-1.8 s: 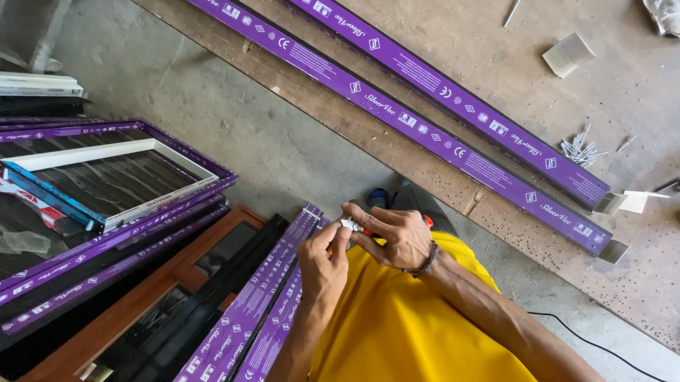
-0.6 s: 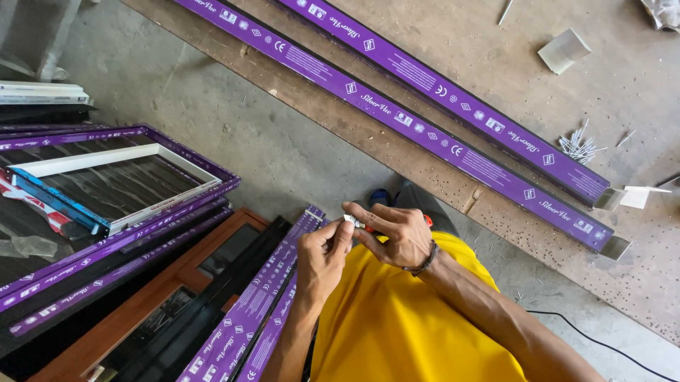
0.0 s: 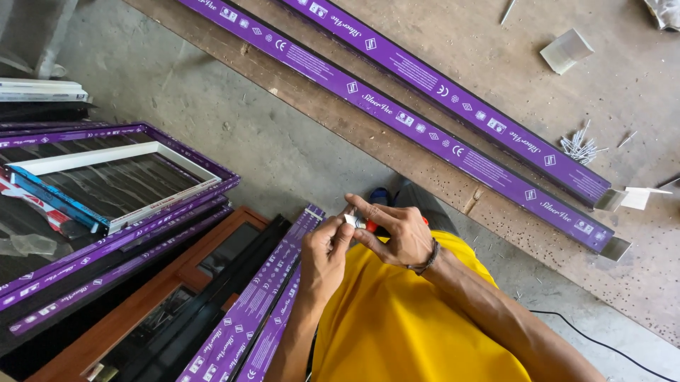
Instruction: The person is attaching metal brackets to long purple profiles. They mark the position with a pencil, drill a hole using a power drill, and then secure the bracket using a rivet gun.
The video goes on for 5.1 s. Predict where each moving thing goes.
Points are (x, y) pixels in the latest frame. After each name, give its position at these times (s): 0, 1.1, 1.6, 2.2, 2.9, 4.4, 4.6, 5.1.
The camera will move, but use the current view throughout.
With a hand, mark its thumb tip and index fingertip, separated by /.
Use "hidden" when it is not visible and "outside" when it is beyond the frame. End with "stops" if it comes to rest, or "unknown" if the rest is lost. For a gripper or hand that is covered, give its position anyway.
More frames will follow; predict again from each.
left hand: (348, 224)/(357, 223) (355, 218)/(357, 209) (353, 216)/(357, 207) (354, 216)/(356, 214) (357, 219)/(358, 204) (357, 219)/(356, 206) (354, 218)/(357, 211) (356, 217)/(358, 205)
right hand: (354, 234)/(347, 199) (362, 230)/(356, 200) stops

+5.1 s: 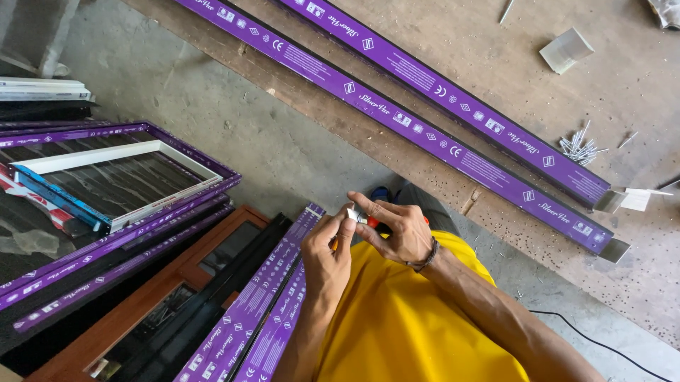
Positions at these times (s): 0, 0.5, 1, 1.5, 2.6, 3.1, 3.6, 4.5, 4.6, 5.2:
orange and black utility knife: (380, 223) (381, 222) (381, 223) (382, 217) (389, 199) (465, 101) outside outside stops
yellow-orange pencil: hidden (332, 234) (333, 235) (335, 232) (319, 204) (336, 159) (365, 109) (609, 296) (615, 331) outside
left hand: (350, 218)/(353, 207) (352, 216)/(352, 210) (352, 217)/(352, 207) (349, 214)/(349, 208) (326, 202)/(331, 191) (337, 158)/(344, 154) (372, 108)/(369, 104) (545, 156)/(547, 162) (568, 166)/(577, 167) (647, 198)/(650, 193)
right hand: (356, 226)/(350, 193) (356, 223)/(351, 194) (358, 226)/(351, 198) (361, 216)/(359, 184) (389, 209)/(384, 175) (483, 55)/(475, 63) outside (618, 258)/(602, 230) (655, 305)/(662, 289) outside

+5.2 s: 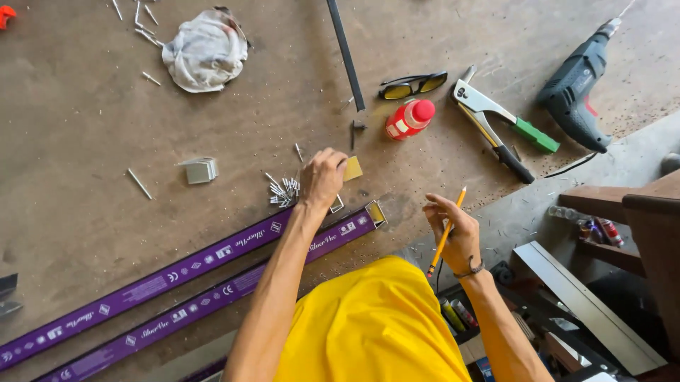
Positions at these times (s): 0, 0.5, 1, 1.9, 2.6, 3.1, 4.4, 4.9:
yellow-orange pencil: (446, 232) (405, 235) (389, 247) (386, 249) (389, 253) (390, 255) (431, 281) (392, 257)
small metal angle bracket: (351, 168) (380, 210) (377, 216) stops
left hand: (347, 167)/(346, 160) (377, 208)/(383, 198) (349, 223)/(373, 198) (352, 217)/(370, 209) (357, 214)/(370, 212) (358, 220)/(370, 210) (359, 214)/(366, 215) (356, 218)/(366, 215)
right hand: (428, 213)/(427, 195) (389, 219)/(397, 222) (383, 226)/(388, 236) (373, 228)/(378, 235) (378, 233)/(382, 237) (378, 237)/(381, 234) (417, 250)/(422, 240) (381, 237)/(377, 232)

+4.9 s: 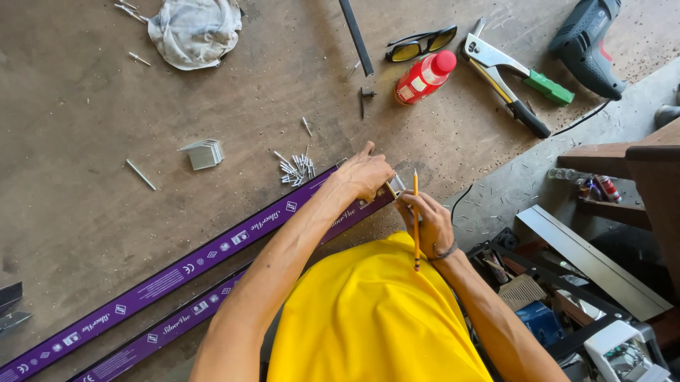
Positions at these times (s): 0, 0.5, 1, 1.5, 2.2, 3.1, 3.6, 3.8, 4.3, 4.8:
yellow-orange pencil: (416, 221) (412, 219) (424, 216) (427, 218) (411, 199) (407, 199) (406, 198) (420, 205) (414, 211) (410, 214)
right hand: (402, 202)/(399, 198) (395, 198)/(400, 206) (409, 201)/(408, 198) (404, 215)/(401, 206) (393, 200)/(385, 192) (387, 198)/(378, 193) (385, 198)/(378, 190) (396, 204)/(390, 195) (393, 211)/(388, 202) (393, 210)/(385, 204)

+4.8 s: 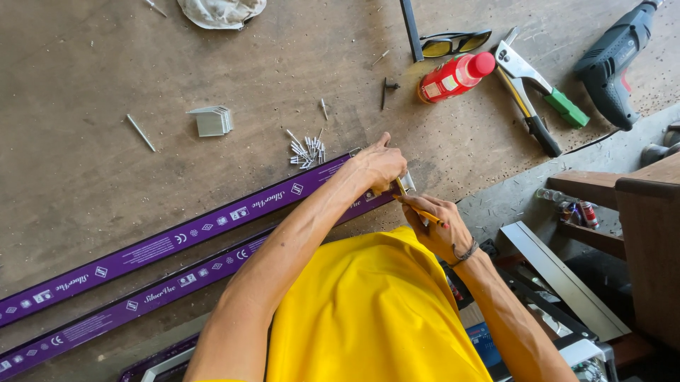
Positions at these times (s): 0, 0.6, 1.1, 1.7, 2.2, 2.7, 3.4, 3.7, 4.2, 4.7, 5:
yellow-orange pencil: (422, 212) (422, 212) (429, 206) (419, 197) (418, 195) (429, 206) (420, 208) (419, 211) (420, 211) (406, 187) (398, 195)
left hand: (382, 183)/(391, 185) (380, 183)/(390, 184) (380, 183)/(390, 185) (380, 183)/(389, 185) (382, 183)/(389, 186) (381, 183)/(388, 186) (380, 184)/(389, 186) (381, 185)/(388, 186) (381, 184)/(387, 183) (387, 189)/(391, 183) (380, 204)/(399, 164)
right hand: (405, 206)/(398, 199) (406, 206)/(398, 198) (409, 202)/(403, 194) (401, 194)/(396, 186) (398, 191)/(393, 184) (409, 205)/(403, 197) (403, 206)/(396, 198) (405, 207)/(398, 199) (406, 209)/(398, 201) (405, 200)/(418, 201) (403, 197)/(412, 201)

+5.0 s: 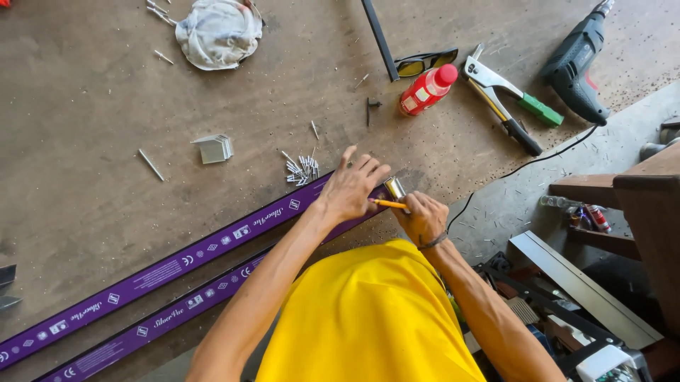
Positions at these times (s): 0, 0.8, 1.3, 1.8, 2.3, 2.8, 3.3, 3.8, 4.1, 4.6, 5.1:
yellow-orange pencil: (391, 204) (444, 196) (430, 148) (439, 134) stops
small metal angle bracket: (394, 189) (403, 202) (422, 207) (420, 193) (428, 207) stops
dark teal power drill: (574, 66) (574, 66) (574, 66) (571, 54) (670, 116) (521, 236) (515, 236) (512, 239) (512, 240) (510, 242) (501, 232)
left hand: (374, 212)/(387, 172) (375, 205)/(378, 175) (426, 212)/(410, 183) (431, 208)/(410, 193) (432, 220)/(429, 215) (431, 215)/(431, 207) (428, 215)/(432, 205) (428, 214)/(432, 205) (428, 213)/(432, 204) (427, 213)/(432, 205) (424, 214)/(426, 209)
right hand: (394, 203)/(403, 206) (417, 202)/(422, 202) (439, 157)/(437, 151) (547, 90)/(599, 34) (670, 141)/outside (536, 265)/(521, 212) (521, 266)/(506, 211) (518, 265)/(504, 210) (517, 267)/(503, 210) (514, 268)/(501, 212) (501, 253)/(482, 201)

